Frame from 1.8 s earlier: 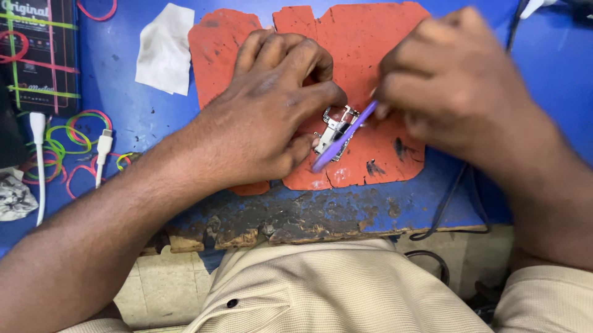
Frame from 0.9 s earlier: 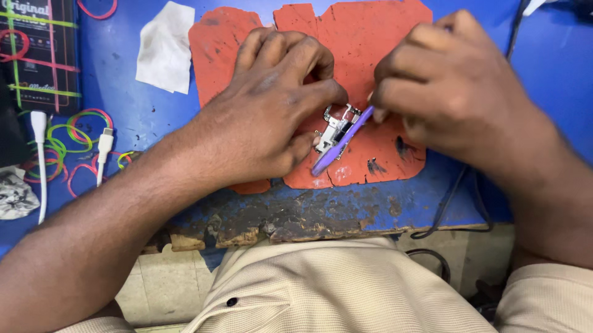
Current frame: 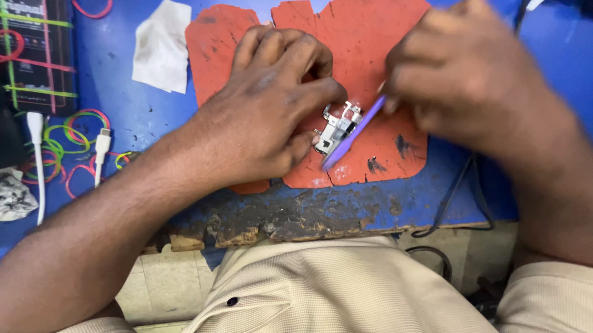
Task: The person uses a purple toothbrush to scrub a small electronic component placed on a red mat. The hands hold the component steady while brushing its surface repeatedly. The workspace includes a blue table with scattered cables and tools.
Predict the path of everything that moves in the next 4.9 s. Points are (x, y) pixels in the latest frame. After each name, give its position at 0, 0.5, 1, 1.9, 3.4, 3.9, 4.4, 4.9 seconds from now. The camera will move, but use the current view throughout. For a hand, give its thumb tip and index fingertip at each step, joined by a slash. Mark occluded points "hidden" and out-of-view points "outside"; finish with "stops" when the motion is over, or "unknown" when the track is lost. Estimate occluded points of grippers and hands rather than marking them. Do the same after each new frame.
purple toothbrush: (366, 119) (378, 101) (382, 82) (381, 82) (375, 82) (363, 102) (346, 120) (374, 88)
right hand: (416, 90)/(410, 95) (419, 74)/(420, 79) (413, 68)/(414, 68) (404, 71)/(408, 68) (409, 78)/(411, 78) (404, 80)/(402, 84) (399, 87)/(391, 90) (413, 75)/(408, 77)

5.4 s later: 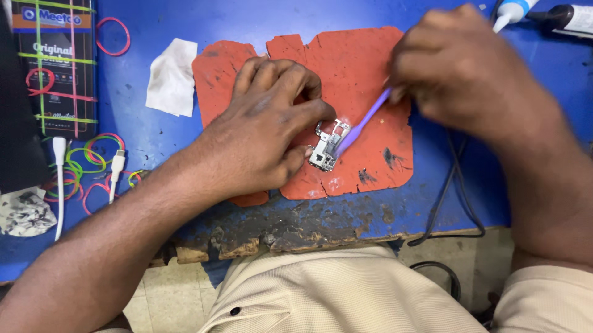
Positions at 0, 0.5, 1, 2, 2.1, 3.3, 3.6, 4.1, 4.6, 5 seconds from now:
purple toothbrush: (373, 109) (351, 134) (368, 102) (346, 131) (363, 107) (353, 127) (355, 128) (357, 123) (374, 105) (367, 103)
right hand: (397, 98)/(399, 93) (402, 105)/(394, 106) (400, 93)/(399, 94) (393, 109)/(388, 108) (395, 102)/(392, 100) (392, 105)/(391, 104) (400, 105)/(396, 105) (398, 103)/(395, 100) (406, 91)/(401, 88) (401, 92)/(395, 90)

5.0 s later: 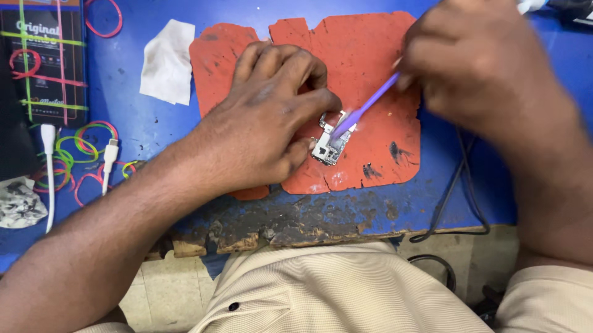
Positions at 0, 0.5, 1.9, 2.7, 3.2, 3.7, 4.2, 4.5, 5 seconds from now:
purple toothbrush: (375, 96) (374, 104) (376, 91) (388, 84) (373, 106) (379, 109) (383, 91) (383, 91) (410, 51)
small phone circuit board: (333, 138) (332, 138) (337, 121) (337, 123) (336, 122) (336, 124) (337, 125) (339, 125) (344, 112)
left hand: (298, 145)/(327, 114) (297, 143)/(329, 111) (319, 150)/(308, 85) (319, 150)/(308, 88) (318, 151)/(309, 86) (319, 151)/(308, 87) (319, 156)/(309, 89) (321, 155)/(312, 89) (323, 138)/(314, 104)
right hand: (412, 86)/(406, 83) (414, 79)/(407, 83) (410, 66)/(413, 71) (411, 62)/(414, 60) (424, 80)/(420, 81) (426, 82)/(426, 82) (412, 66)/(419, 77) (418, 71)/(417, 76) (463, 34)/(463, 35)

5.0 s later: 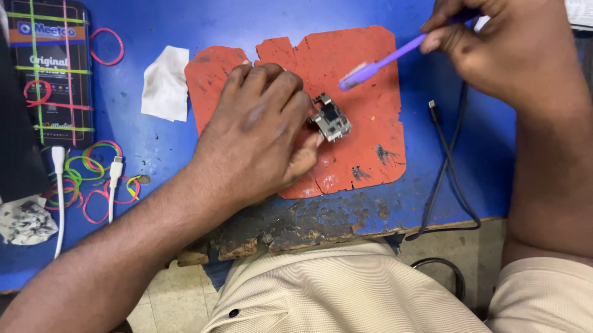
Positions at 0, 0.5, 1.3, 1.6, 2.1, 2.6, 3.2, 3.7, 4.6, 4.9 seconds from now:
purple toothbrush: (393, 56) (403, 42) (359, 110) (365, 105) (360, 114) (358, 112) (351, 108) (363, 86) (357, 90) (351, 94)
small phone circuit board: (330, 118) (322, 141) stops
left hand: (312, 144)/(301, 112) (305, 135)/(298, 127) (297, 165)/(325, 121) (294, 165)/(324, 121) (292, 162)/(325, 120) (296, 166)/(325, 122) (292, 162)/(321, 119) (292, 160)/(319, 113) (292, 161)/(323, 99) (292, 165)/(321, 99)
right hand: (442, 38)/(442, 39) (443, 40)/(439, 41) (397, 79)/(391, 89) (399, 80)/(391, 87) (395, 79)/(384, 85) (396, 80)/(387, 85) (391, 81)/(390, 89) (388, 74)/(391, 81) (395, 76)/(393, 78) (385, 76)/(385, 79)

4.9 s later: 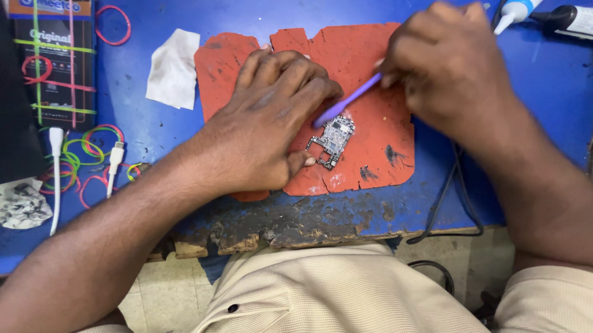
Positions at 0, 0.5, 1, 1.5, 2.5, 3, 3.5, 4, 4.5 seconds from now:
purple toothbrush: (360, 92) (380, 74) (372, 96) (358, 116) (367, 113) (366, 116) (373, 106) (354, 124) (374, 92)
left hand: (299, 160)/(333, 95) (303, 162)/(336, 98) (300, 161)/(334, 119) (300, 159)/(328, 120) (305, 164)/(333, 115) (299, 162)/(330, 116) (301, 164)/(328, 116) (300, 160)/(331, 113) (302, 161)/(327, 119)
right hand: (396, 75)/(396, 78) (429, 53)/(421, 58) (397, 78)/(396, 82) (400, 87)/(395, 90) (400, 88)/(393, 86) (404, 93)/(391, 89) (403, 86)/(395, 88) (400, 90)/(396, 95) (403, 81)/(404, 81)

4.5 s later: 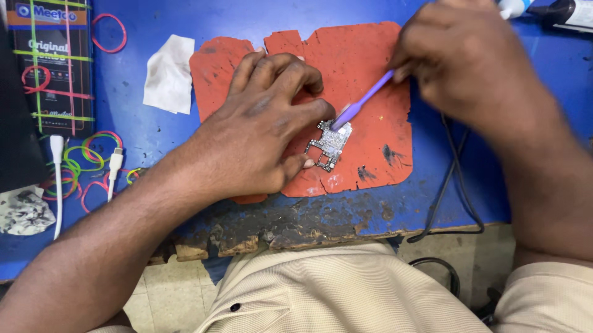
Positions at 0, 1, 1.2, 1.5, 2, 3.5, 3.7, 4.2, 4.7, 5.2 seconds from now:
purple toothbrush: (372, 93) (361, 108) (378, 91) (370, 106) (359, 128) (374, 91) (359, 113) (360, 107) (373, 90) (352, 122)
right hand: (401, 81)/(401, 81) (399, 86)/(397, 91) (404, 78)/(409, 81) (409, 88)/(402, 86) (399, 94)/(392, 98) (397, 80)/(398, 79) (398, 86)/(393, 85) (393, 83)/(390, 86) (395, 76)/(400, 82) (404, 84)/(395, 94)

